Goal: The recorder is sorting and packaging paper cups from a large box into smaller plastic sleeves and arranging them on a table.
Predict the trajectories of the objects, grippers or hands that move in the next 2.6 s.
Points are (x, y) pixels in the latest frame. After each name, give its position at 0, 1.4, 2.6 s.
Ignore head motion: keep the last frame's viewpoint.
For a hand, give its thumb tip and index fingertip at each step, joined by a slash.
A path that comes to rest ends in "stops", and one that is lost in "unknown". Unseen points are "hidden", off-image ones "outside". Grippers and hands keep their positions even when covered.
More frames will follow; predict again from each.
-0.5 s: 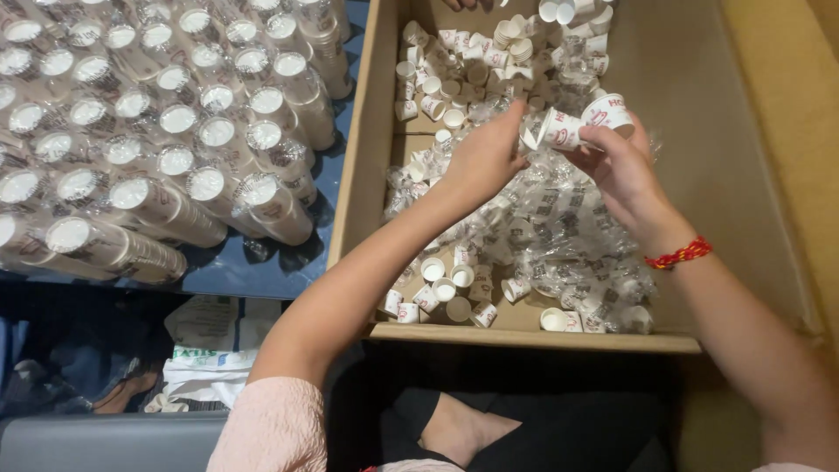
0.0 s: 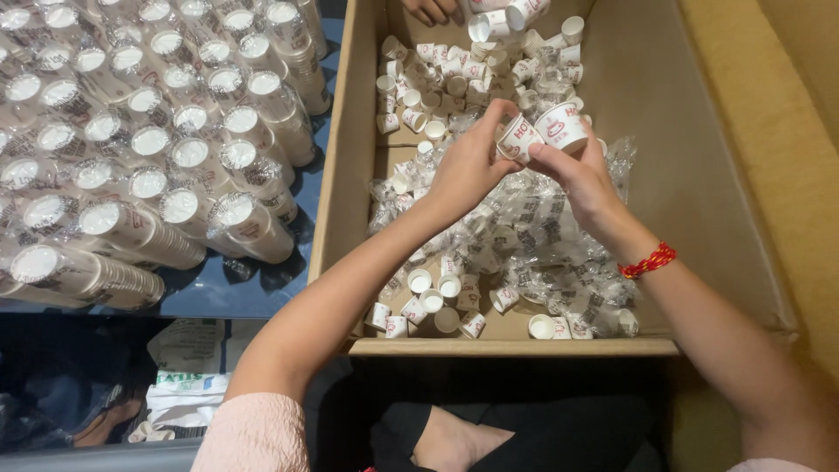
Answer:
small bunch of white paper cups with red print: (543, 132) (534, 168) (508, 193)
left hand: (522, 167)/(511, 116) (499, 167)/(520, 138) (503, 185)/(507, 148)
right hand: (537, 146)/(543, 120) (525, 187)/(536, 150) (518, 173)/(500, 170)

